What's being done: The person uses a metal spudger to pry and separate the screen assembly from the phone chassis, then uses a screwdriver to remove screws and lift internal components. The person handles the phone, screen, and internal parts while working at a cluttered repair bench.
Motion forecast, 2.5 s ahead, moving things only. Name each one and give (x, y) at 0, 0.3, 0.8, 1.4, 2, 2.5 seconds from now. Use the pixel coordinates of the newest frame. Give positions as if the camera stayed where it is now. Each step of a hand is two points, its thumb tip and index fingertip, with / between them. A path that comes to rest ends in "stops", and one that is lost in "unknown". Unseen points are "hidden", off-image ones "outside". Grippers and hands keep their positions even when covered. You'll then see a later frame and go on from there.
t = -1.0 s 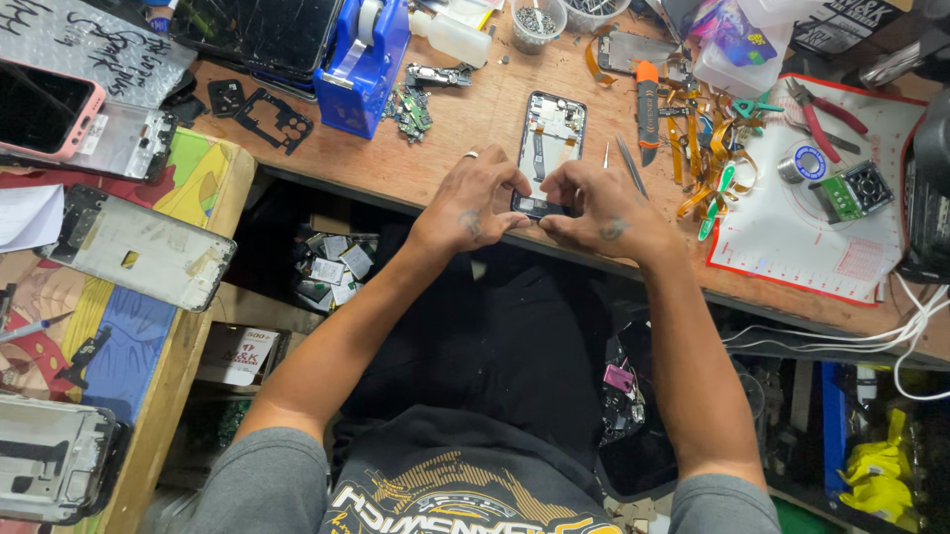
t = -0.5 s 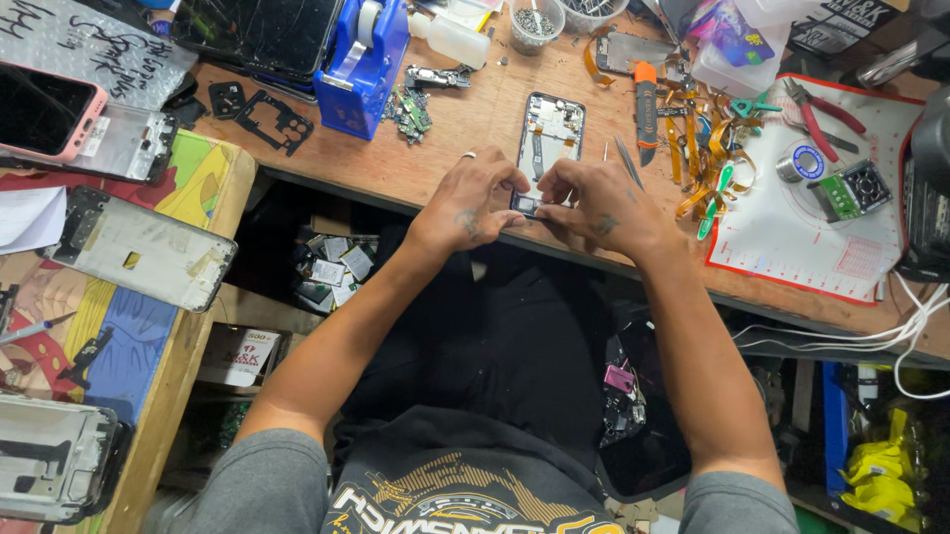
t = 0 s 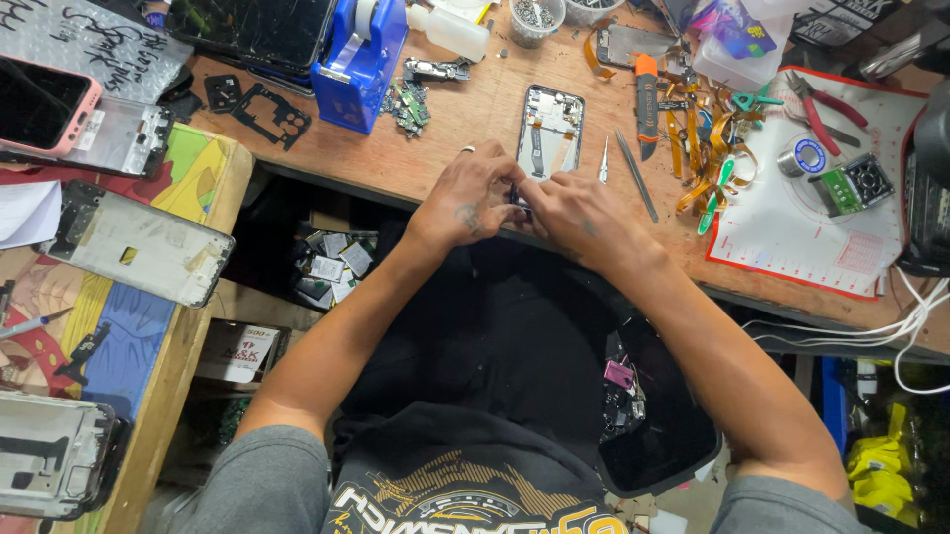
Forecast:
small black phone speaker module: (529, 201) (525, 201) (605, 181) (579, 186) (457, 83) (457, 83)
right hand: (529, 216)/(527, 184) (539, 211)/(538, 200) (625, 168)/(643, 154) (604, 186)/(621, 175) (494, 114)/(494, 76) (569, 198)/(572, 182)

